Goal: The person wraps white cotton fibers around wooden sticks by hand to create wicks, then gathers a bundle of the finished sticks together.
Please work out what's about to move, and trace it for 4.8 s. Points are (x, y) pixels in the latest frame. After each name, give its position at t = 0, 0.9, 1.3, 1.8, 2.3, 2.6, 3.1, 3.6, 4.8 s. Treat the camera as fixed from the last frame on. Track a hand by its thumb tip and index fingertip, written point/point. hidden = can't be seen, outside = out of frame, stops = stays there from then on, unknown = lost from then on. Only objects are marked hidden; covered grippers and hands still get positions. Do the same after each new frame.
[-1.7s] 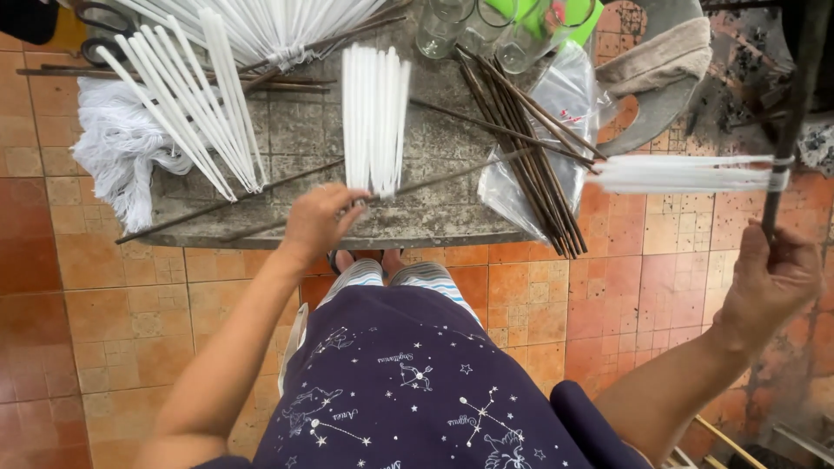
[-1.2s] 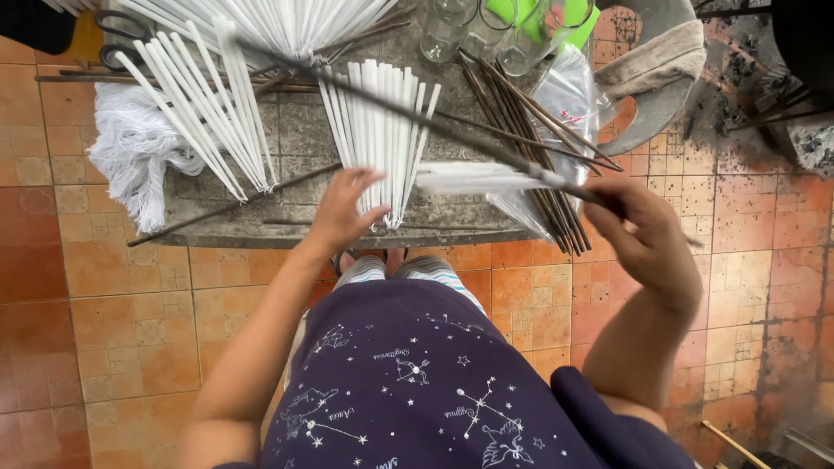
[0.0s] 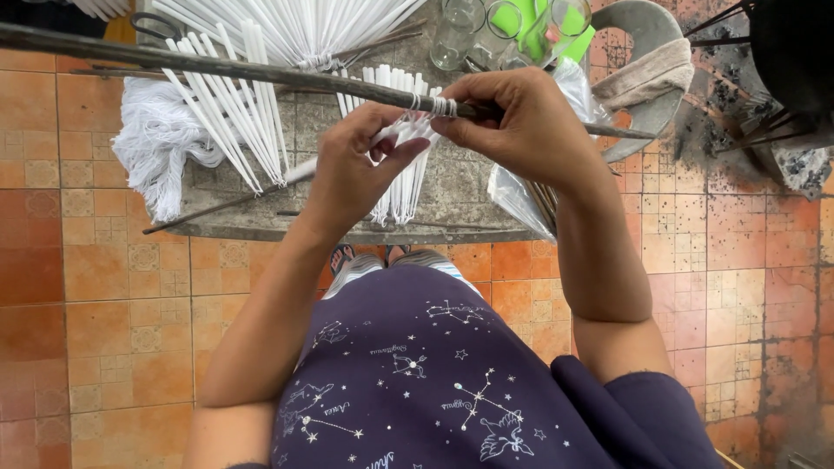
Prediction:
wooden stick with white candles: (352, 89) (358, 96) (359, 105) (339, 156) (257, 209) (200, 213) (166, 227) (189, 216) (321, 198)
wooden stick with white candles: (250, 198) (250, 198) (250, 198) (250, 198) (250, 198) (250, 198) (247, 194) (212, 72) (466, 48)
left hand: (419, 140)/(414, 126) (417, 141)/(385, 149) (391, 145)/(380, 142) (402, 189)/(389, 146) (242, 255)/(244, 235) (185, 284)/(165, 254) (157, 303)/(139, 273) (177, 306)/(161, 277) (294, 203)/(277, 207)
right hand: (431, 126)/(433, 127) (434, 131)/(446, 125) (438, 130)/(438, 126) (409, 176)/(398, 140) (357, 113)/(354, 105) (297, 181)/(295, 167) (289, 180)/(288, 178) (215, 72)/(211, 75) (548, 72)/(555, 67)

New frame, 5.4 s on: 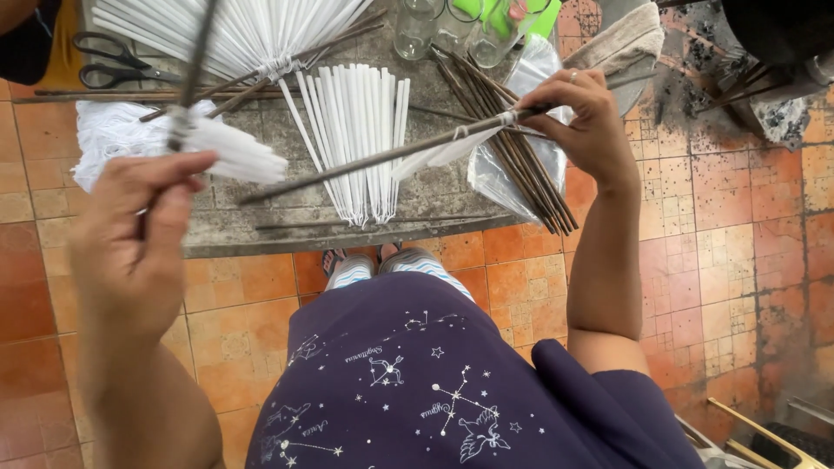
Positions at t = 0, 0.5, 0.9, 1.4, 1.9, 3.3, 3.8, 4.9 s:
wooden stick with white candles: (182, 111) (268, 161) (322, 171) (310, 149) (308, 148) (370, 174) (364, 173) (380, 114)
wooden stick with white candles: (450, 135) (449, 108) (405, 137) (409, 129) (412, 124) (608, 96) (597, 105) (567, 181)
left hand: (182, 187)/(209, 160) (280, 215)/(278, 230) (327, 221)/(312, 245) (311, 220)/(318, 240) (312, 214)/(318, 233) (320, 197)/(312, 190) (309, 197)/(301, 189) (314, 183)/(318, 177)
right hand: (516, 120)/(516, 107) (452, 151)/(492, 90) (389, 144)/(383, 133) (367, 190)/(374, 185) (440, 180)/(447, 182) (591, 103)/(613, 93) (578, 108)/(598, 101) (547, 185)/(548, 175)

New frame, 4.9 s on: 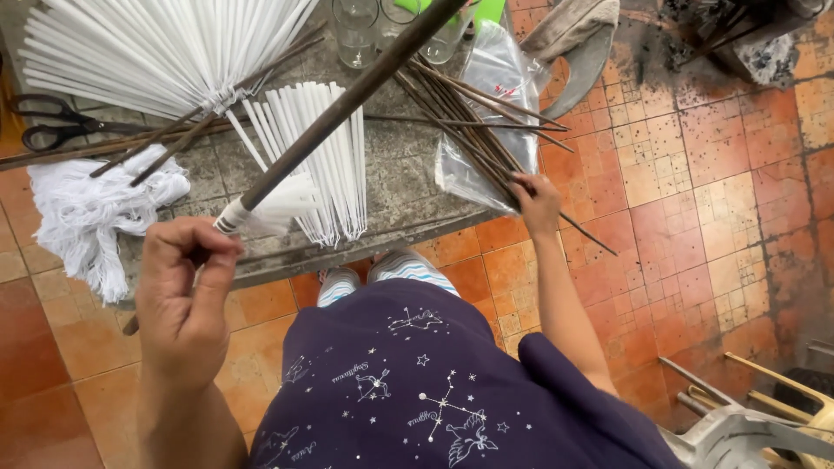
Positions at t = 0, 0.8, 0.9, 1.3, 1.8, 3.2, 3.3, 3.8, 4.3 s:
wooden stick with white candles: (280, 169) (264, 213) (243, 227) (57, 299) (113, 281) (237, 280) (236, 286) (288, 115) (343, 24)
wooden stick with white candles: (339, 242) (339, 242) (326, 240) (289, 127) (268, 80) (257, 310) (250, 313) (236, 322) (191, 298)
left hand: (220, 253)/(221, 248) (173, 324)/(176, 321) (152, 344)/(150, 339) (51, 441)/(23, 463) (85, 415)/(50, 414) (259, 323)/(240, 319) (253, 325)/(234, 318) (247, 345)/(230, 339) (152, 356)/(141, 339)
right hand: (509, 184)/(509, 174) (361, 246)/(368, 235) (353, 242)/(361, 236) (343, 130)/(337, 132) (353, 76)/(365, 57) (279, 275)/(248, 237) (272, 268)/(255, 249) (342, 116)/(336, 111) (369, 29)/(373, 19)

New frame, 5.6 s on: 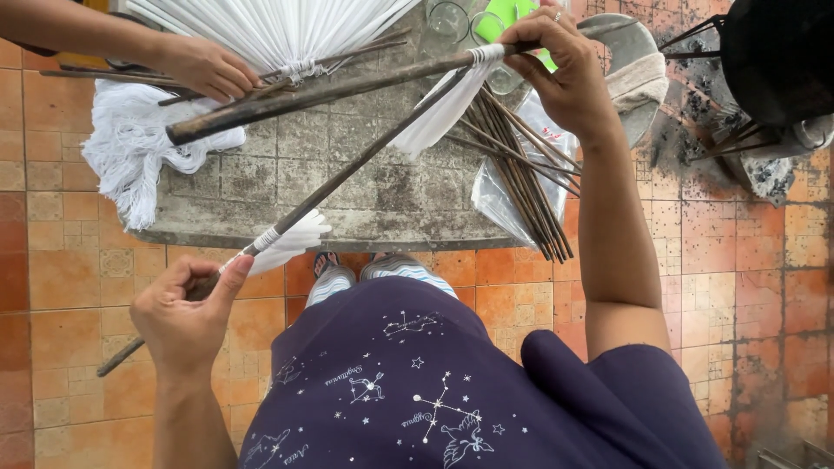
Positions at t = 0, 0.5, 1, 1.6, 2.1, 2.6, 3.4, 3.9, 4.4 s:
wooden stick with white candles: (437, 65) (437, 90) (415, 132) (502, 183) hidden hidden hidden hidden hidden
wooden stick with white candles: (293, 218) (280, 226) (293, 215) (431, 210) (471, 220) outside (295, 77) (297, 75) (282, 59)
bundle of bare wooden sticks: (521, 169) (521, 169) (521, 169) (521, 169) (521, 169) (502, 155) (503, 154) (427, 201) (381, 198)
left hand: (244, 259)/(228, 275) (246, 252)/(224, 268) (259, 235)/(246, 256) (413, 221)/(400, 236) (408, 238)/(377, 247) outside/(209, 3) (292, 98)/(287, 89) (286, 98)/(281, 91) (271, 81)/(266, 77)
right hand: (503, 54)/(503, 46) (492, 69)/(490, 59) (486, 113)/(481, 99) (469, 204)/(468, 197) (537, 174)/(560, 150) (502, 181)/(535, 141) (511, 180)/(524, 170) (439, 209)/(427, 183) (315, 2)/outside

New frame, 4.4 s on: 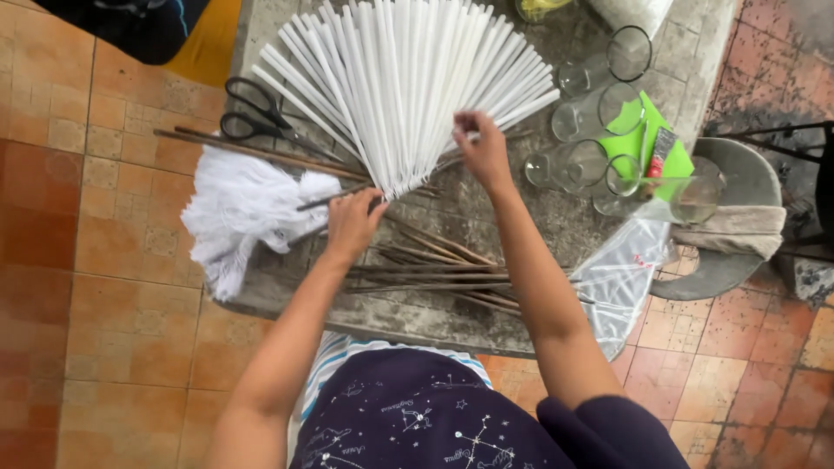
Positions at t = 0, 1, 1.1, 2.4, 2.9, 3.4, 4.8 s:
wooden stick with white candles: (404, 182) (400, 185) (400, 186) (400, 182) (402, 185) (416, 99) (423, 342)
single white candle: hidden (414, 13) (413, 13) outside (498, 45) (728, 256) (573, 339)
left hand: (387, 206)/(381, 196) (380, 194)/(378, 186) (379, 194)/(378, 186) (376, 187)/(371, 179) (378, 188)/(371, 178) (416, 121)/(400, 129) (396, 436)/(383, 434)
right hand: (454, 134)/(458, 119) (413, 12)/outside (410, 10)/outside outside unknown

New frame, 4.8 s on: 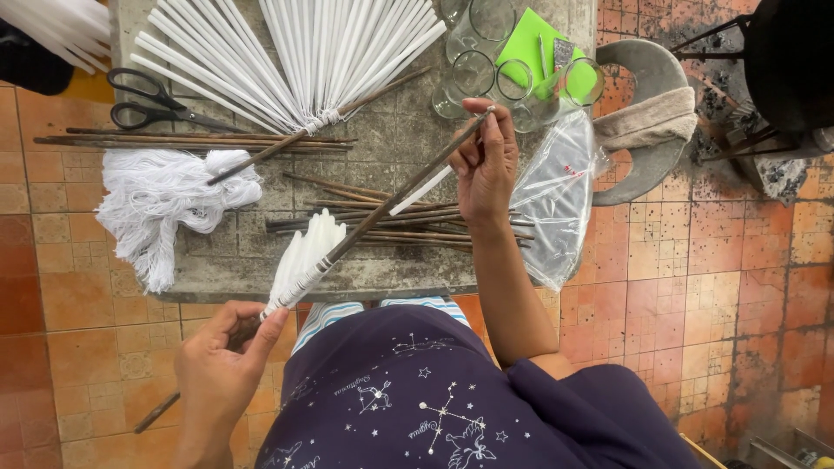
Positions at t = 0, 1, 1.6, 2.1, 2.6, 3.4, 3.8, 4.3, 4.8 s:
wooden stick with white candles: (332, 257) (338, 253) (360, 107) (304, 35) (312, 128) stops
bundle of bare wooden sticks: (410, 221) (410, 221) (410, 221) (410, 221) (405, 229) (377, 236) (366, 199) (504, 96) (441, 168)
few long thin wooden sticks: (195, 139) (195, 139) (195, 139) (195, 139) (195, 139) (198, 149) (125, 149) (280, 72) (433, 148)
single white candle: (427, 186) (420, 202) (317, 216) hidden hidden hidden hidden hidden hidden
left hand: (282, 314)/(274, 319) (288, 311)/(281, 317) (295, 137)/(280, 140) (280, 44)/(275, 43) (349, 194)/(349, 182) (189, 138)/(194, 139) (111, 142)/(123, 145) (242, 184)/(241, 180) (426, 246)/(415, 191)
right hand: (488, 117)/(471, 109) (470, 123)/(495, 87) (333, 175)/(373, 133) (392, 237)/(408, 188) (417, 244)/(412, 212) (391, 251)/(385, 232) (350, 237)/(358, 219) (376, 189)/(390, 153) (381, 232)/(401, 189)

